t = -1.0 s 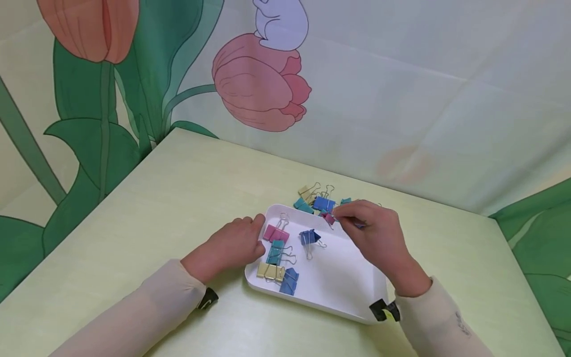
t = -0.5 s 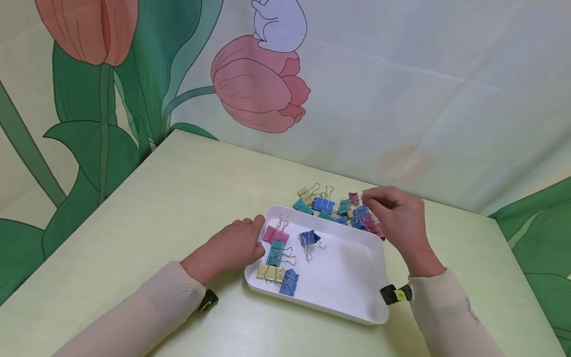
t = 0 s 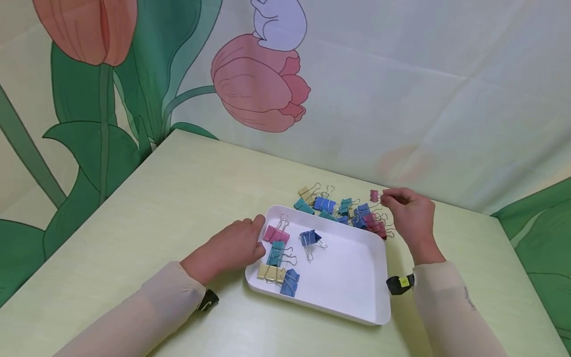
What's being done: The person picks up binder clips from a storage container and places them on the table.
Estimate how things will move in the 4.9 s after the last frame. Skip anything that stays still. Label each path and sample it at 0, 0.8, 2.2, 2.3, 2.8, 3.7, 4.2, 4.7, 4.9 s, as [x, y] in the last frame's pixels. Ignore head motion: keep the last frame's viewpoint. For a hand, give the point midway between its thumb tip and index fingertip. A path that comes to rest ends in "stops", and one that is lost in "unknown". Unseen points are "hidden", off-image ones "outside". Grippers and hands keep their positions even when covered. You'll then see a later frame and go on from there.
small pink binder clip: [375, 196] [372, 215] hidden hidden hidden [368, 220] stops
right hand: [365, 193] [363, 205] [346, 205] [343, 206] [324, 217] [310, 235] [309, 237] [310, 233] [311, 231]

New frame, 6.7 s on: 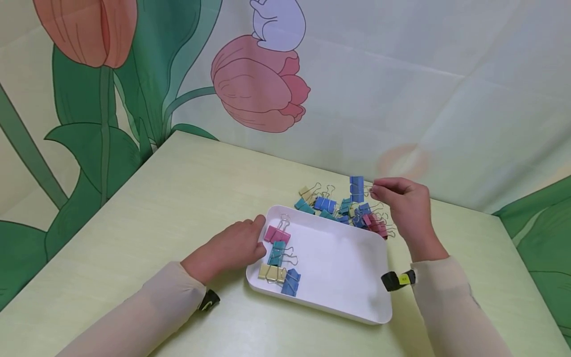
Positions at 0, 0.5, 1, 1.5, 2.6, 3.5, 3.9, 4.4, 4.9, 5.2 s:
blue binder clip: [357, 188] [353, 197] [347, 206] [336, 204] stops
yellow binder clip: [272, 273] [272, 273] [272, 273] [272, 273] [272, 273] [272, 273] [272, 273] [274, 279] [281, 261] [282, 254]
right hand: [357, 183] [351, 190] [342, 196] [345, 194] [308, 223] [269, 243] [266, 247] [272, 248] [280, 234] [281, 228]

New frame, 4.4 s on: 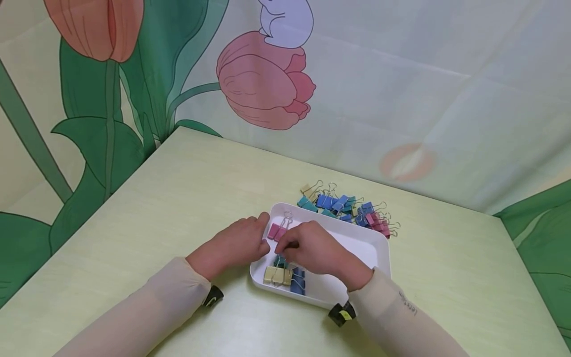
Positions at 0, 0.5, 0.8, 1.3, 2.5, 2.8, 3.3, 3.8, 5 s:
yellow binder clip: [277, 277] [284, 259] [286, 251] [291, 242] [348, 198] [357, 203] [358, 208] [352, 209] [352, 209]
right hand: [275, 246] [284, 232] [286, 225] [294, 218] [349, 184] [355, 188] [355, 193] [355, 194] [314, 210]

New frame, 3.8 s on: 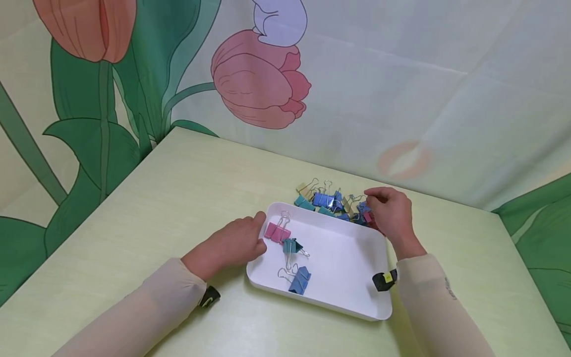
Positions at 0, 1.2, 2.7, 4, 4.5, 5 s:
teal binder clip: [292, 246] [292, 246] [290, 246] [295, 214] [305, 187] [303, 178]
right hand: [352, 193] [311, 209] [284, 236] [294, 206] [303, 182] [300, 175]

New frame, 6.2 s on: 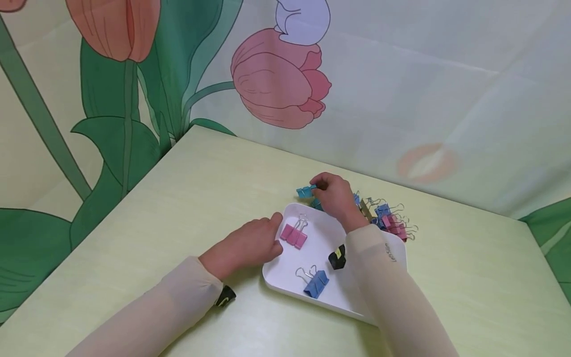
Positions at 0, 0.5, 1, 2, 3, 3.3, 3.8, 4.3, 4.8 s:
blue binder clip: [317, 285] [317, 285] [317, 285] [317, 285] [318, 287] [321, 289] [321, 287] [318, 265] [324, 219]
right hand: [303, 186] [304, 186] [304, 195] [303, 240] [303, 262] [305, 266] [305, 265] [308, 241] [321, 201]

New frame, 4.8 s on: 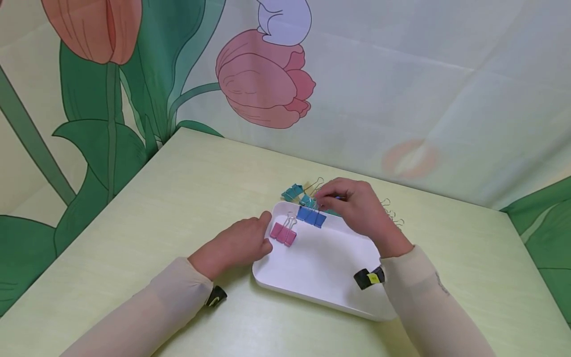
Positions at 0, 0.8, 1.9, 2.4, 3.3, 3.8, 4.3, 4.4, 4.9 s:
blue binder clip: [311, 216] [330, 201] [327, 203] [325, 204] hidden hidden hidden hidden hidden
right hand: [308, 198] [323, 185] [318, 193] [316, 196] [288, 209] [283, 211] [283, 213] stops

